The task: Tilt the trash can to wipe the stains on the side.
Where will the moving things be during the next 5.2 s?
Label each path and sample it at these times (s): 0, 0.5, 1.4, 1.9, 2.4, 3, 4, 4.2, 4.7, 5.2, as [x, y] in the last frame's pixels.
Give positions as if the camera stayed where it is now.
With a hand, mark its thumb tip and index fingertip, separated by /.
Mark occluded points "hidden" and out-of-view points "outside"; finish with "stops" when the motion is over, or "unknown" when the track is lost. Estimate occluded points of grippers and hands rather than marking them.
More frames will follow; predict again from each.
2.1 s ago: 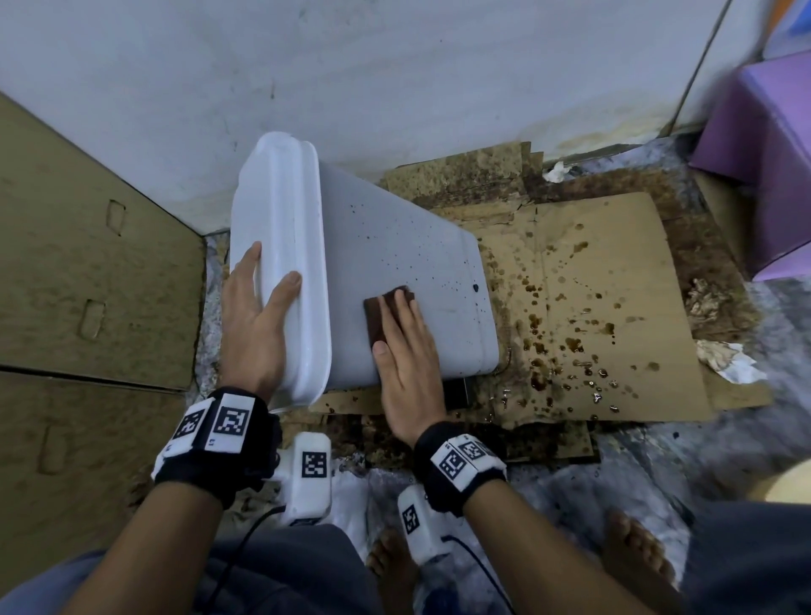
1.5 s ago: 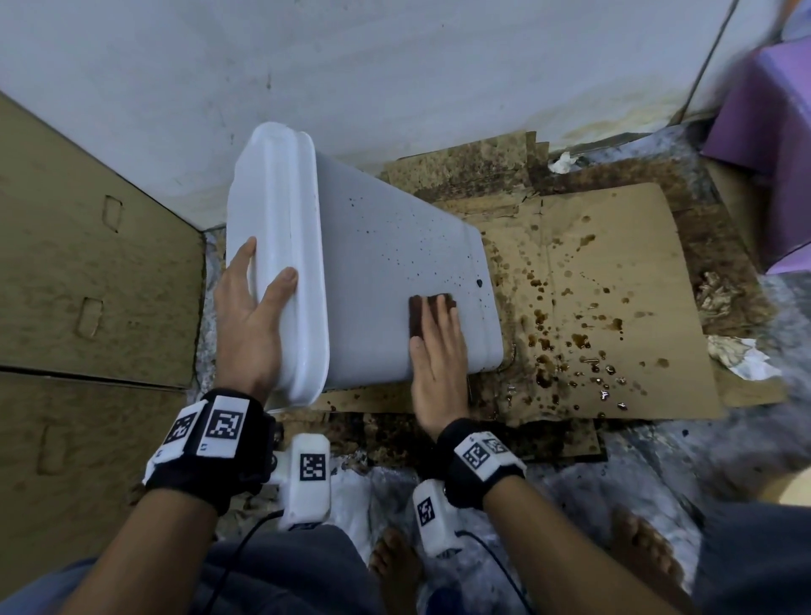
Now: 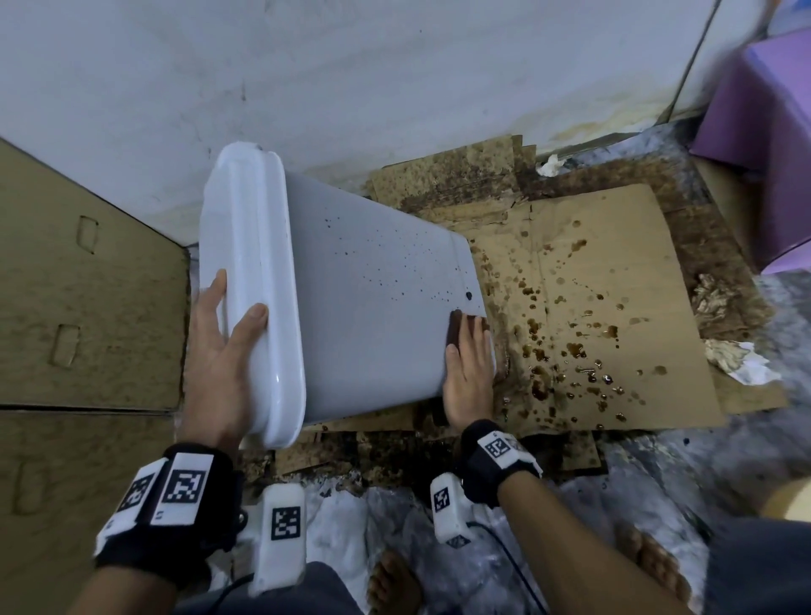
light gray lidded trash can: [333, 295] [328, 311] [328, 328] [326, 336] [338, 323] [341, 318] [339, 312] [336, 312] [335, 316] [333, 319]
dark brown scouring pad: [460, 332] [346, 364] [332, 323] [387, 315] [412, 304] [406, 309] [484, 300] [461, 320] [480, 317] [457, 289]
left hand: [258, 304]/[223, 267] [228, 283]/[186, 261] [268, 297]/[196, 249] [255, 306]/[192, 261] [273, 291]/[214, 239] [281, 281]/[221, 229] [276, 275]/[226, 226] [267, 278]/[223, 232] [264, 282]/[219, 233] [268, 296]/[215, 243]
right hand: [454, 345]/[467, 315] [333, 396]/[329, 343] [308, 360]/[308, 299] [362, 334]/[380, 283] [394, 323]/[412, 277] [390, 333]/[404, 284] [478, 303]/[493, 283] [445, 335]/[464, 299] [470, 325]/[491, 304] [447, 298]/[466, 272]

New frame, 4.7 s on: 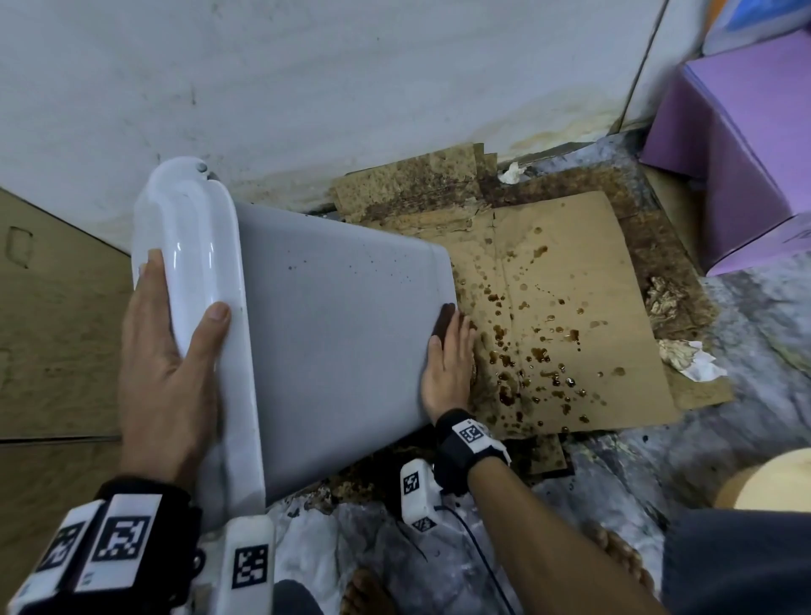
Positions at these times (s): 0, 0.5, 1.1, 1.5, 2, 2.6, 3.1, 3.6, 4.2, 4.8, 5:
light gray lidded trash can: [290, 334] [287, 337] [282, 371] [264, 425] [254, 445] [269, 419] [280, 419] [274, 417] [273, 421] [270, 415] [269, 409]
dark brown scouring pad: [445, 326] [421, 299] [343, 339] [307, 384] [257, 381] [266, 327] [253, 323] [334, 307] [326, 289] [335, 294] [354, 275]
left hand: [209, 302]/[158, 248] [212, 317]/[153, 260] [214, 343]/[130, 286] [195, 359]/[90, 289] [136, 353]/[64, 293] [180, 331]/[125, 274] [190, 335]/[141, 287] [175, 339]/[125, 292] [176, 345]/[130, 296] [167, 335]/[120, 289] [171, 322]/[128, 277]
right hand: [435, 335]/[456, 312] [411, 308]/[429, 281] [324, 367]/[331, 310] [296, 414]/[292, 352] [241, 427]/[230, 358] [247, 359]/[249, 286] [245, 344]/[242, 276] [311, 328]/[329, 270] [317, 302]/[324, 251] [327, 301]/[330, 253] [345, 285]/[353, 243]

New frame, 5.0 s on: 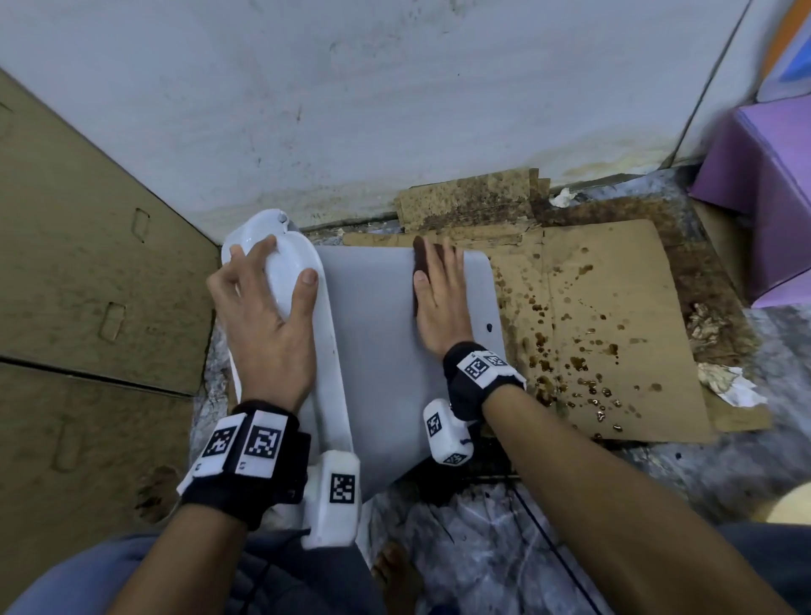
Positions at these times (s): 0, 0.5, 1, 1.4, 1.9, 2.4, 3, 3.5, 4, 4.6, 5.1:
light gray lidded trash can: [362, 354] [361, 353] [362, 349] [362, 345] [366, 350] [366, 353] [404, 375] [392, 423] [415, 413] [415, 399] [415, 400]
dark brown scouring pad: [427, 265] [432, 271] [429, 274] [481, 279] [466, 279] [459, 279] [404, 308] [376, 374] [399, 389] [377, 341] [376, 336]
left hand: [307, 273]/[276, 240] [306, 273]/[277, 240] [308, 276]/[278, 244] [310, 273]/[281, 239] [315, 280]/[284, 243] [319, 283]/[287, 244] [365, 310]/[302, 201] [324, 392]/[309, 305] [296, 254]/[290, 239] [299, 264]/[294, 234] [299, 264]/[293, 241]
right hand: [420, 271]/[427, 239] [424, 279]/[434, 242] [420, 292]/[431, 248] [476, 281]/[492, 257] [463, 283]/[476, 254] [453, 276]/[464, 245] [409, 313]/[396, 261] [386, 368]/[359, 321] [405, 380]/[399, 330] [386, 347]/[375, 299] [374, 348]/[362, 300]

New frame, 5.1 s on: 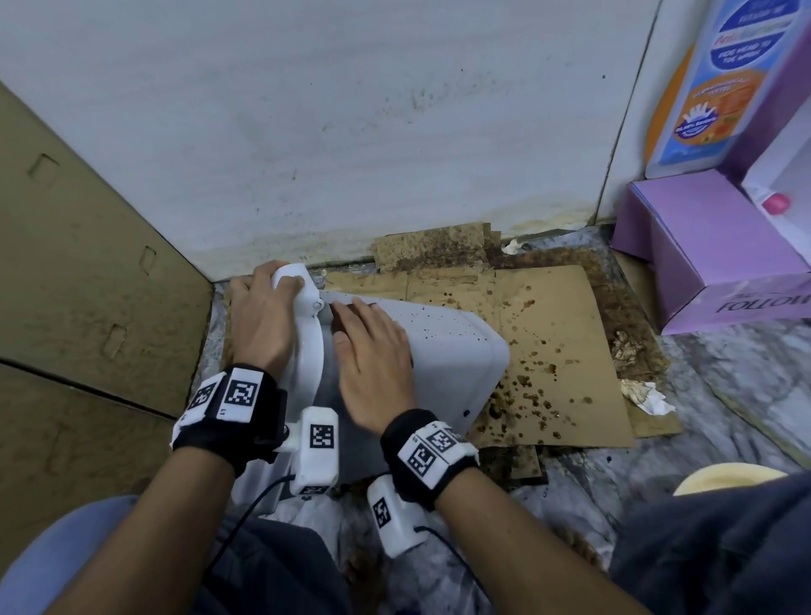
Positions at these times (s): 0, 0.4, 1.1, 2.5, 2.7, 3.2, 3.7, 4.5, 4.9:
light gray lidded trash can: [374, 380] [371, 382] [373, 383] [372, 374] [366, 376] [376, 377] [369, 383] [376, 398] [376, 399]
dark brown scouring pad: [345, 327] [403, 331] [415, 331] [411, 334] [476, 330] [453, 334] [468, 349] [351, 336] [343, 333]
left hand: [291, 273]/[287, 261] [302, 275]/[294, 262] [302, 279]/[294, 264] [295, 274]/[289, 257] [297, 277]/[290, 261] [300, 288]/[288, 267] [297, 296]/[293, 275] [293, 306]/[290, 297] [290, 310]/[290, 299]
right hand: [343, 333]/[336, 303] [408, 339]/[401, 314] [422, 338]/[416, 318] [420, 338]/[410, 315] [483, 331]/[476, 320] [463, 338]/[452, 320] [465, 345]/[460, 334] [343, 347]/[329, 314] [337, 341]/[309, 315]

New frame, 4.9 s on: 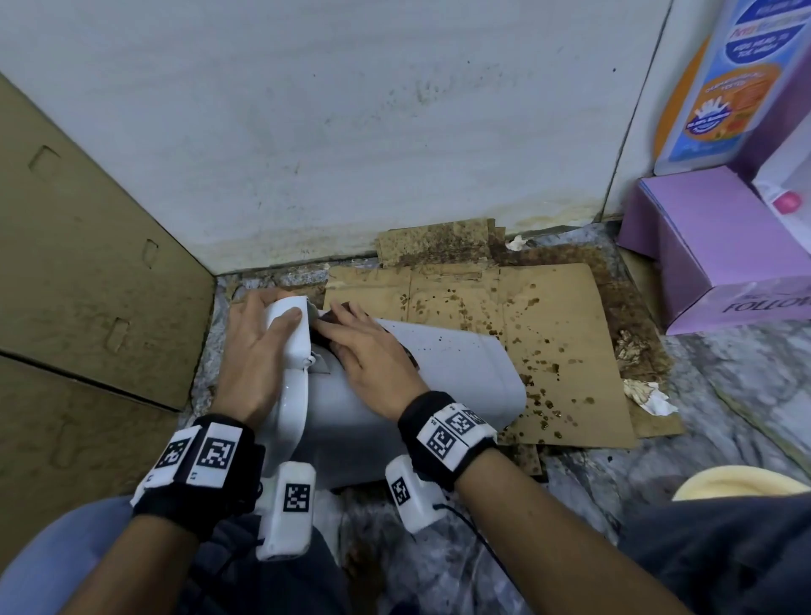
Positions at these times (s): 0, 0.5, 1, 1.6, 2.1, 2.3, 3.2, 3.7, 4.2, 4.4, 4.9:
dark brown scouring pad: [345, 334] [341, 330] [354, 323] [346, 322] [391, 332] [390, 332] [389, 339] [455, 337] [434, 338] [481, 340] [477, 342]
left hand: [292, 311]/[292, 298] [289, 308]/[290, 297] [292, 311]/[294, 300] [302, 320]/[302, 305] [301, 318]/[300, 307] [309, 316]/[308, 305] [302, 310]/[300, 299] [302, 304]/[303, 298] [289, 311]/[295, 312] stops
right hand: [339, 341]/[311, 315] [333, 343]/[302, 316] [344, 323]/[326, 295] [347, 330]/[336, 299] [391, 341]/[381, 312] [390, 344]/[383, 309] [382, 355]/[377, 318] [455, 345]/[453, 319] [434, 347]/[432, 317] [477, 350]/[480, 326] [477, 350]/[475, 326]

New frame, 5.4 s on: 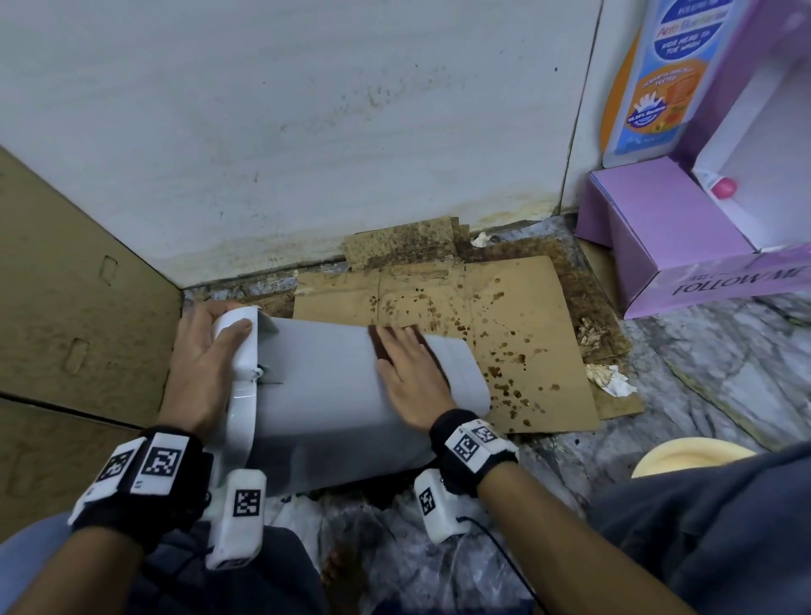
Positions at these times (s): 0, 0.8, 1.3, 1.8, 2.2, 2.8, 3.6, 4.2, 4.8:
light gray lidded trash can: [340, 403] [336, 416] [336, 399] [340, 352] [338, 364] [336, 375] [335, 375] [333, 378] [335, 385]
dark brown scouring pad: [390, 345] [374, 348] [377, 353] [395, 347] [375, 362] [294, 343] [318, 357] [357, 361] [397, 385]
left hand: [242, 317]/[247, 314] [252, 336]/[240, 334] [253, 330]/[231, 317] [281, 326]/[243, 281] [260, 316]/[227, 282] [255, 313]/[236, 294] [265, 321]/[247, 295] [280, 334]/[261, 302] [273, 338]/[257, 303]
right hand: [383, 356]/[381, 324] [373, 362]/[370, 329] [373, 358]/[373, 325] [391, 332]/[390, 304] [366, 337]/[360, 319] [294, 340]/[292, 312] [317, 337]/[308, 317] [353, 351]/[349, 331] [398, 373]/[390, 355]

